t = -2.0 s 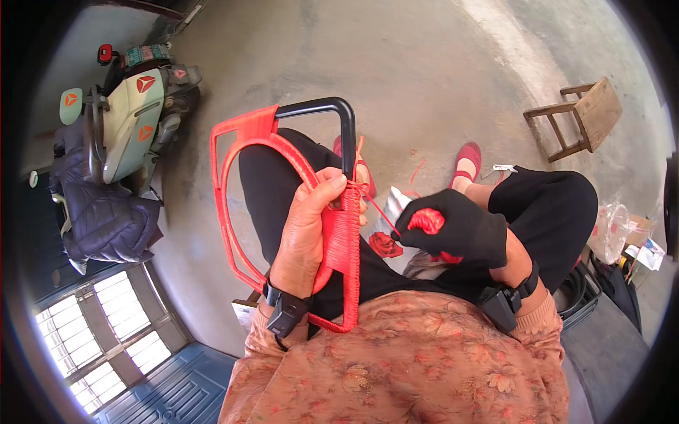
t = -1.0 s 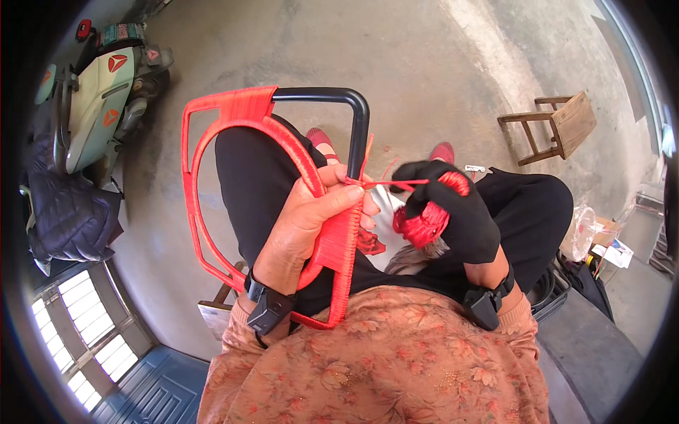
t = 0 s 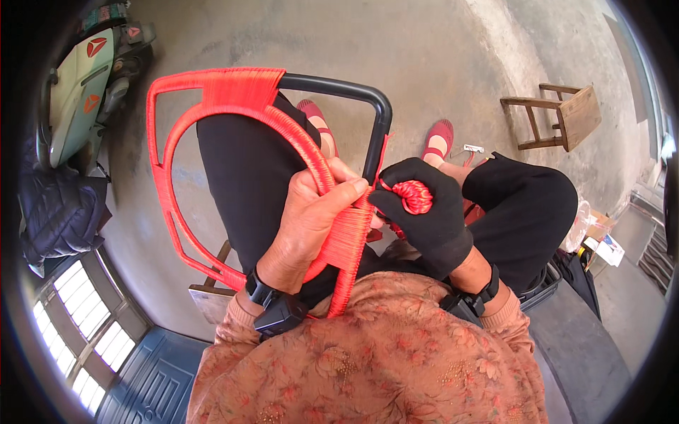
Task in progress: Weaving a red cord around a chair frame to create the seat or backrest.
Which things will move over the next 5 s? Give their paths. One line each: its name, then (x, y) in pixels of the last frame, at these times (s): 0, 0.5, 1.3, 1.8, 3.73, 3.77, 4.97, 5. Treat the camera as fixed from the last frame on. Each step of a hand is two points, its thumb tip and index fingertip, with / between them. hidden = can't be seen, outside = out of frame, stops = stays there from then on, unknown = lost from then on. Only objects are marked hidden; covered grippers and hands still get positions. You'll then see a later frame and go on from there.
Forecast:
chair frame wrapped in red cord: (313, 162) (321, 165) (330, 172) (325, 172) (299, 173) (298, 172) (310, 166) (310, 166)
bundle of red cord: (411, 199) (435, 201) (469, 154) (430, 202) (418, 249) (410, 255) (333, 115) (333, 114)
left hand: (361, 180)/(361, 187) (372, 177)/(382, 184) (381, 194)/(382, 204) (373, 184)/(373, 191) (351, 183)/(349, 186) (349, 183)/(347, 187) (348, 168)/(349, 149) (350, 167)/(353, 150)
right hand: (377, 200)/(384, 184) (427, 175)/(413, 139) (449, 120)/(448, 111) (392, 182)/(396, 183) (428, 202)/(404, 177) (420, 226)/(393, 195) (387, 183)/(398, 137) (375, 184)/(387, 137)

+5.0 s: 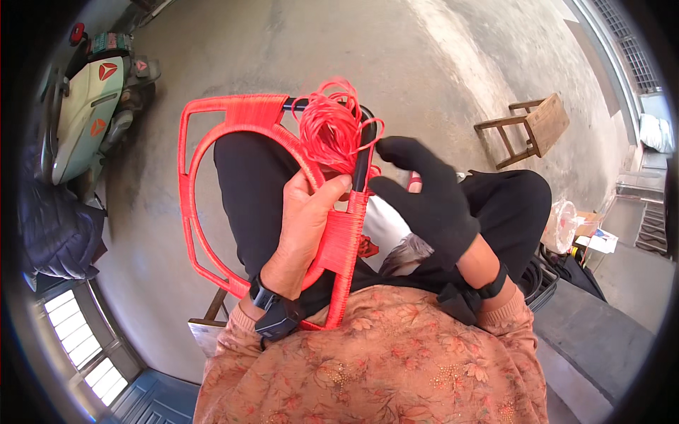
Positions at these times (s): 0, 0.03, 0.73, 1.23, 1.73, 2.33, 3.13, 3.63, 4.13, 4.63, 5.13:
chair frame wrapped in red cord: (312, 176) (312, 176) (315, 181) (311, 180) (309, 179) (313, 181) (299, 186) (311, 181) (310, 172) (301, 175) (311, 179)
bundle of red cord: (331, 130) (331, 130) (476, 221) (430, 202) (395, 207) (432, 202) (386, 256) stops
left hand: (343, 175)/(343, 161) (345, 174)/(346, 162) (359, 192)/(356, 186) (355, 186)/(358, 190) (347, 180)/(353, 189) (360, 194)/(359, 185) (327, 175)/(339, 173) (332, 177)/(339, 175) (337, 175)/(341, 181) (328, 177)/(337, 172) (341, 176)/(354, 184)
right hand: (376, 180)/(381, 145) (366, 183)/(372, 147) (494, 186)/(472, 159) (404, 216)/(406, 195) (378, 213)/(383, 190) (397, 217)/(399, 217) (420, 252)/(416, 237) (508, 195)/(507, 191) (446, 223)/(446, 216) (500, 192)/(492, 191) (568, 166)/(560, 145)

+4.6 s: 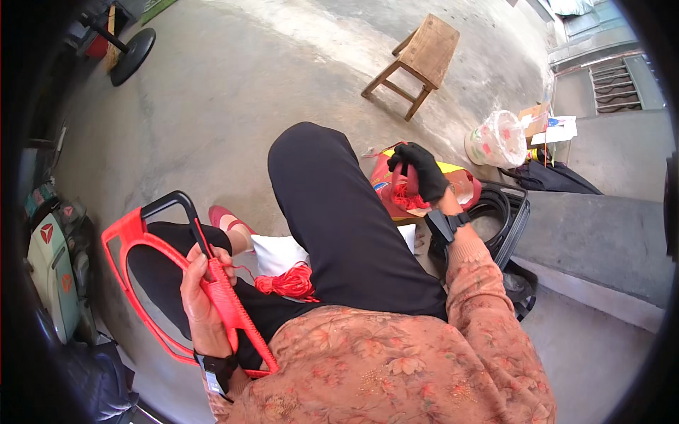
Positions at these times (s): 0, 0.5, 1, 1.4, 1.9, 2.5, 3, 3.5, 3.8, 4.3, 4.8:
chair frame wrapped in red cord: (180, 265) (184, 267) (181, 259) (180, 255) (192, 247) (189, 250) (189, 253) (192, 257) (191, 259) (220, 259) (202, 273)
small metal blade with red string: hidden (399, 205) (299, 237) (232, 258) (237, 250) (261, 215) (248, 229) (248, 264) (330, 196) (423, 124) hidden
left hand: (198, 255)/(209, 242) (200, 252)/(218, 250) (189, 254)/(188, 247) (237, 268)/(217, 267) (214, 262)/(213, 267) (228, 259)/(218, 256) (230, 261)/(223, 259) (227, 265)/(219, 272) (226, 268)/(216, 276) (210, 245)/(219, 238) (221, 263)/(231, 256)
right hand: (403, 149)/(395, 152) (414, 99)/(393, 78) (248, 155)/(245, 144) (233, 239)/(235, 235) (294, 166)/(302, 134) (249, 243)/(262, 232) (257, 253)/(263, 239) (254, 266)/(272, 251) (269, 210)/(279, 206) (418, 133)/(416, 133) (419, 107)/(419, 99)

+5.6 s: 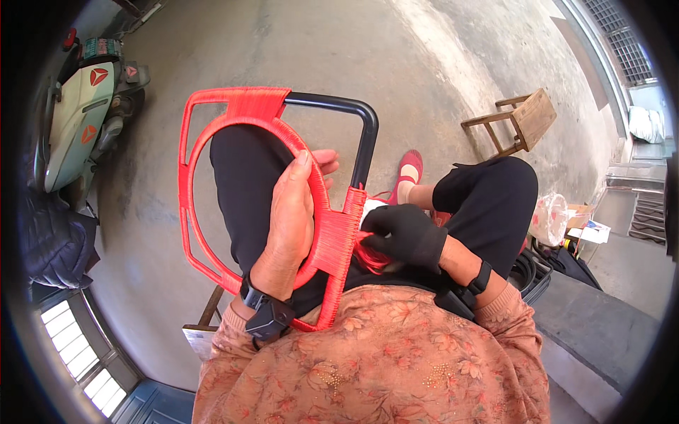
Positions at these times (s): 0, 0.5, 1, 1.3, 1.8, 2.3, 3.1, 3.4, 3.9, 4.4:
chair frame wrapped in red cord: (316, 185) (318, 176) (322, 171) (324, 173) (318, 177) (318, 178) (315, 179) (315, 179) (314, 179) (298, 179)
bundle of red cord: (368, 252) (341, 156) (357, 156) (379, 171) (449, 194) (431, 235) (432, 227) (493, 246) (475, 219) (494, 216)
left hand: (298, 154)/(328, 152) (313, 156)/(339, 148) (335, 165)/(339, 146) (349, 179)/(357, 168) (360, 185)/(363, 189) (363, 191)/(354, 146) (356, 188)/(354, 178) (350, 181)/(351, 176) (353, 178)/(360, 189) (333, 175)/(335, 177)
right hand: (367, 243)/(368, 229) (395, 139)/(378, 148) (345, 175)/(357, 130) (395, 179)/(395, 132) (460, 183)/(455, 167) (421, 253)/(413, 225) (411, 212)/(407, 200) (507, 237)/(502, 234) (494, 204)/(492, 209) (506, 215)/(504, 197)

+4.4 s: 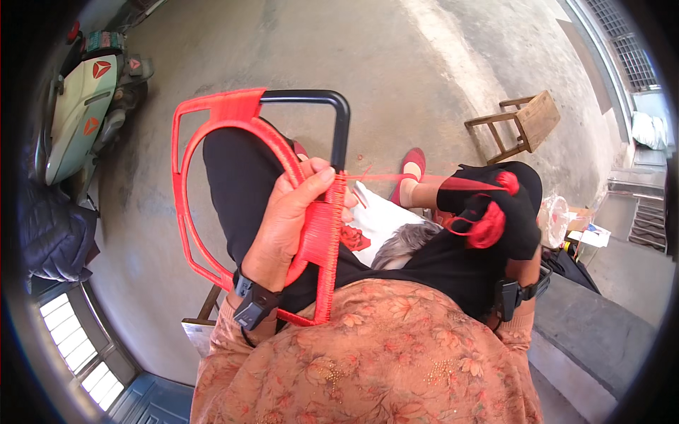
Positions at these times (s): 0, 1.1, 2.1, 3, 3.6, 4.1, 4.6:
chair frame wrapped in red cord: (293, 173) (319, 162) (306, 174) (307, 173) (310, 170) stops
bundle of red cord: (491, 215) (384, 98) (529, 217) (424, 202) (445, 198) (361, 202) (327, 146)
left hand: (328, 170)/(331, 172) (322, 161)/(315, 131) (348, 172)/(342, 169) (349, 177)/(346, 167) (350, 172)/(347, 178) (334, 157)/(330, 144) (343, 170)/(339, 146)
right hand: (504, 215)/(503, 196) (353, 154)/(344, 141) (549, 200)/(557, 173) (397, 199)/(396, 195) (445, 163)/(435, 160) (359, 191)/(350, 181) (333, 172)/(370, 92)

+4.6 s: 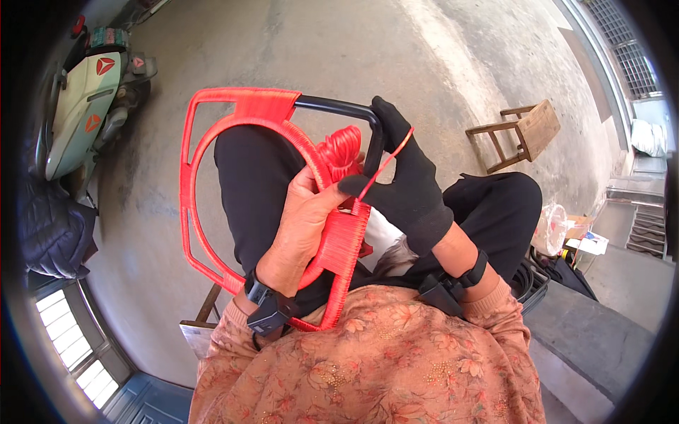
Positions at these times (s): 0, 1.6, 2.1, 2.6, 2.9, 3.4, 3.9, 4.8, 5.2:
bundle of red cord: (339, 155) (429, 228) (441, 211) (469, 168) (381, 122) (373, 119) (368, 99) (421, 151) (499, 225)
left hand: (355, 180)/(350, 155) (356, 182)/(352, 164) (353, 179)/(354, 183) (358, 180)/(359, 182) (352, 176)/(351, 159) (338, 170)/(336, 146) (339, 169)/(340, 149) (357, 181)/(359, 177) (360, 183)/(360, 182)
right hand: (345, 181)/(384, 103) (409, 222)/(410, 220) (455, 169)/(452, 190) (489, 138)/(474, 132) (405, 136)/(406, 95) (371, 156)/(354, 131) (360, 169)/(344, 158) (441, 176)/(437, 149) (490, 242)/(485, 209)

